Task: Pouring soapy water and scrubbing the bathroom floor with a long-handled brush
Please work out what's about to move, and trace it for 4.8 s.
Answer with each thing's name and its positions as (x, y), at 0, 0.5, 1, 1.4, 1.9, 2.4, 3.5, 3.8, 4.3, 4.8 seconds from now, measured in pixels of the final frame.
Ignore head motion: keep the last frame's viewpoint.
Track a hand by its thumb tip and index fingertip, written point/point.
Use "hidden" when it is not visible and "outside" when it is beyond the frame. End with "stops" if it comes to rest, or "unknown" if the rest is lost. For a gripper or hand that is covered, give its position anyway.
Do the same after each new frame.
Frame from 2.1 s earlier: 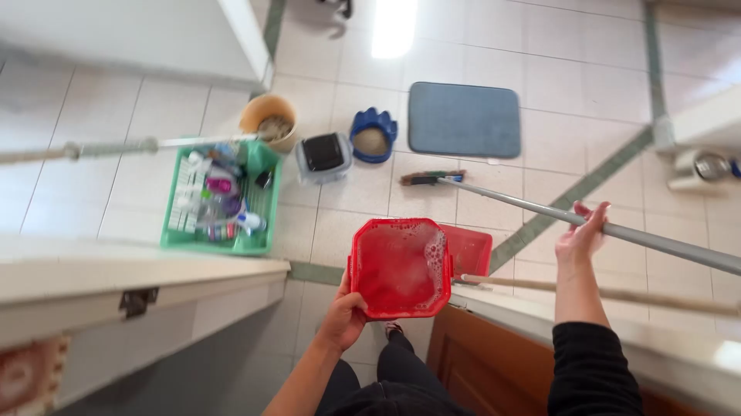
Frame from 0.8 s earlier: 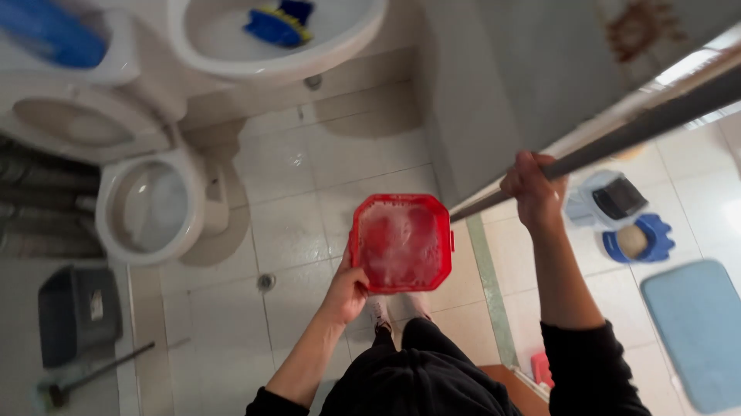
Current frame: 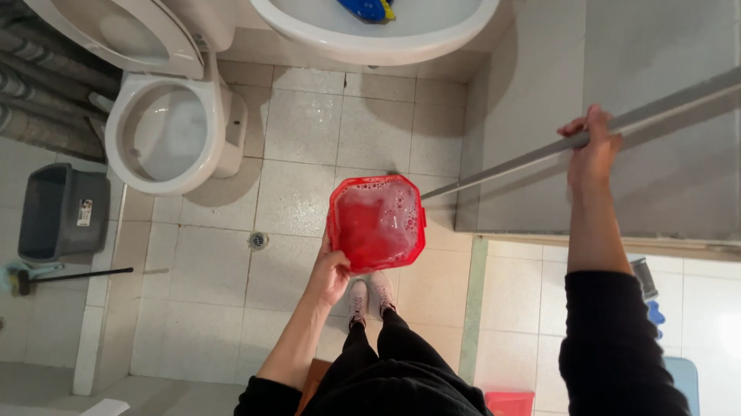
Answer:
red plastic basin: (375, 223) (371, 215) (358, 194) (328, 191) (334, 176) (327, 231) (319, 325) (312, 314) (276, 188) (305, 6)
long-handled scrub brush: (544, 153) (471, 178) stops
left hand: (351, 262)/(337, 216) (347, 251)/(329, 209) (323, 205)/(314, 184) (283, 223)/(290, 214) (280, 224)/(291, 214) (286, 233)/(298, 219) (246, 294)/(265, 293) (250, 286)/(265, 283) (205, 165)/(229, 151) outside
right hand: (596, 106)/(586, 129) (446, 194)/(433, 198) (376, 223)/(381, 192) (326, 216)/(343, 197) (327, 200)/(346, 183) (320, 257)/(338, 245) (307, 336)/(316, 338) (290, 335)/(317, 334) (299, 233)/(323, 219) (316, 49)/(342, 16)

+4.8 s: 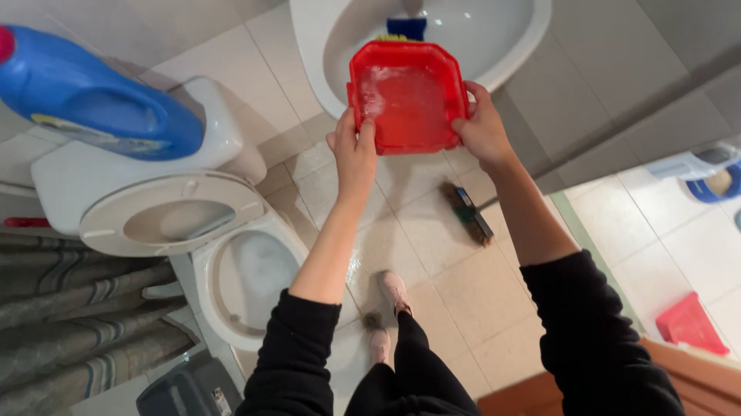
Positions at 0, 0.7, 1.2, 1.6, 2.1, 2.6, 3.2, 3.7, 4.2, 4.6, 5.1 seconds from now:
red plastic basin: (408, 97) (391, 64) (388, 57) (381, 54) stops
long-handled scrub brush: (591, 141) (591, 141) (591, 141) (624, 128) (597, 133) (329, 210) (243, 295) (220, 313) (327, 244) (227, 316) (300, 304)
left hand: (369, 119)/(361, 103) (376, 89)/(338, 74) (435, 99)/(410, 82) (467, 92)/(452, 62) (457, 104)/(432, 65) (182, 207)/(210, 168) outside outside (248, 328)/(236, 332) outside outside
right hand: (454, 126)/(460, 84) (432, 73)/(437, 60) (514, 88)/(517, 66) (681, 70)/(720, 71) (618, 84)/(605, 105) (347, 216)/(351, 210) (275, 273)/(269, 263) (253, 282)/(245, 278) (338, 221)/(331, 211) (260, 287)/(250, 286) (338, 276)/(329, 267)

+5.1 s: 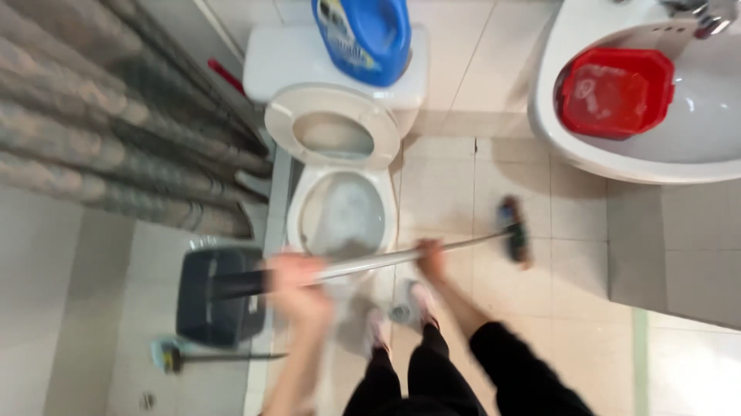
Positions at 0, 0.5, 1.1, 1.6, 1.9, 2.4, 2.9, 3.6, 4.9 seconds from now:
long-handled scrub brush: (388, 259) (437, 309) (494, 311) (494, 257) (517, 301) (578, 204) (535, 161) (512, 129) (504, 137)
left hand: (287, 257)/(287, 274) (367, 292)/(363, 314) (466, 260)/(454, 284) (458, 208)/(454, 237) (502, 247)/(479, 268) (584, 207)/(567, 223) (526, 130)/(512, 145) (507, 93)/(488, 105) (481, 79)/(471, 106)
right hand: (420, 256)/(418, 243) (462, 306)/(462, 296) (489, 316)/(495, 309) (492, 265)/(502, 252) (517, 319)/(518, 318) (557, 200)/(562, 205) (531, 184)/(538, 180) (531, 155)/(540, 147) (523, 179)/(520, 173)

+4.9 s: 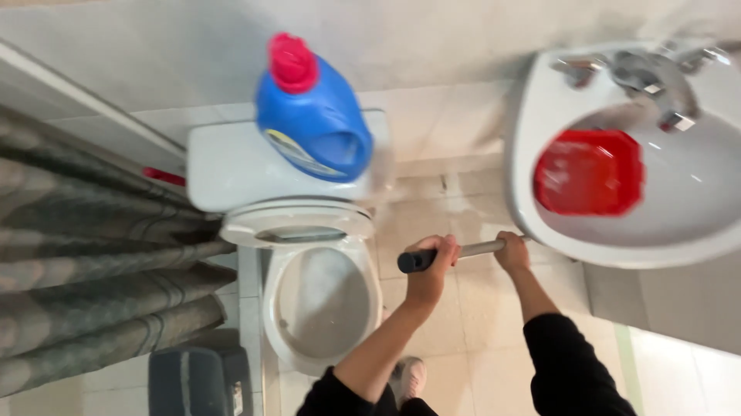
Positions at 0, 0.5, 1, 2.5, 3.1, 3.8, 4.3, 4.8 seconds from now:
long-handled scrub brush: (480, 248) (530, 330) (544, 376) outside outside outside (441, 325) (381, 325)
left hand: (455, 235)/(449, 266) (551, 343)/(530, 372) outside outside outside (528, 376)/(508, 394) (410, 276)/(390, 308) (293, 280)/(275, 314)
right hand: (498, 246)/(494, 240) (523, 315)/(527, 303) (530, 351)/(542, 335) outside outside (496, 414)/(498, 409) (443, 320)/(456, 307) (392, 317)/(397, 301)

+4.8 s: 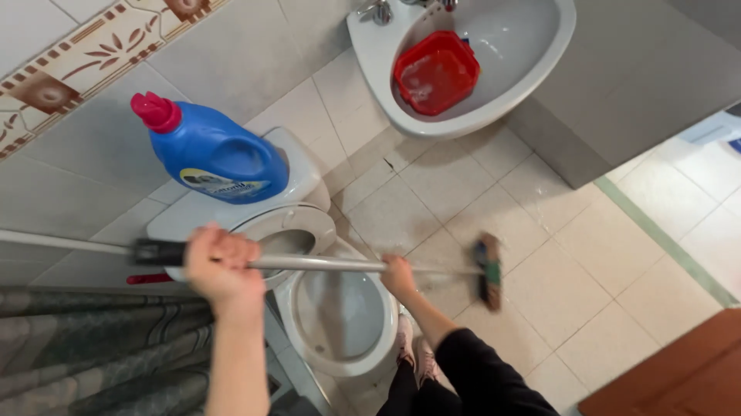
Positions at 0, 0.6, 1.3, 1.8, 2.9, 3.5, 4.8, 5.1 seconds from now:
long-handled scrub brush: (353, 266) (376, 303) (357, 310) (335, 269) (498, 354) (678, 282) outside outside
left hand: (213, 228)/(214, 259) (261, 281)/(259, 304) (247, 278)/(252, 307) (183, 226)/(184, 269) (521, 280)/(493, 304) outside outside outside
right hand: (384, 273)/(381, 260) (412, 306)/(410, 291) (404, 317)/(408, 299) (381, 271)/(378, 263) (495, 371)/(491, 359) (613, 312)/(610, 308) outside outside

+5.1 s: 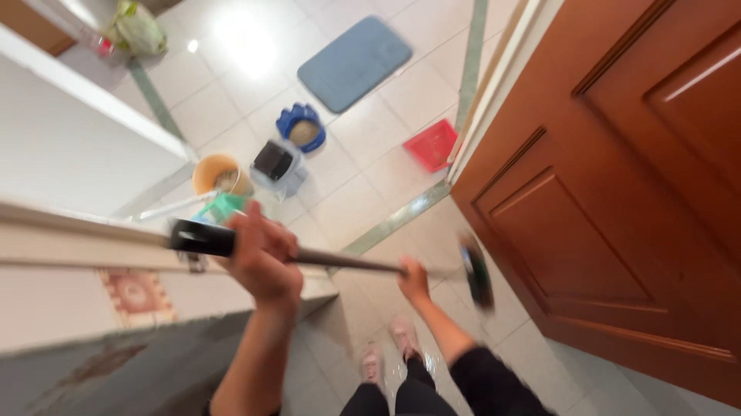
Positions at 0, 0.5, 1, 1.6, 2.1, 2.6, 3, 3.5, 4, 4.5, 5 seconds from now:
long-handled scrub brush: (359, 263) (362, 270) (433, 343) (555, 415) outside outside outside outside outside outside outside
brown wooden door: (625, 185) (625, 185) (625, 185) (625, 185) (625, 185) (625, 185) (736, 105) (718, 137) (724, 223) (518, 199) (481, 320)
left hand: (249, 207)/(259, 245) (267, 205)/(263, 249) (372, 280)/(381, 305) (528, 386)/(546, 381) outside outside outside outside outside outside outside
right hand: (401, 270)/(399, 267) (409, 280)/(403, 283) (456, 353)/(460, 361) (559, 415)/(558, 411) outside outside outside outside outside outside outside

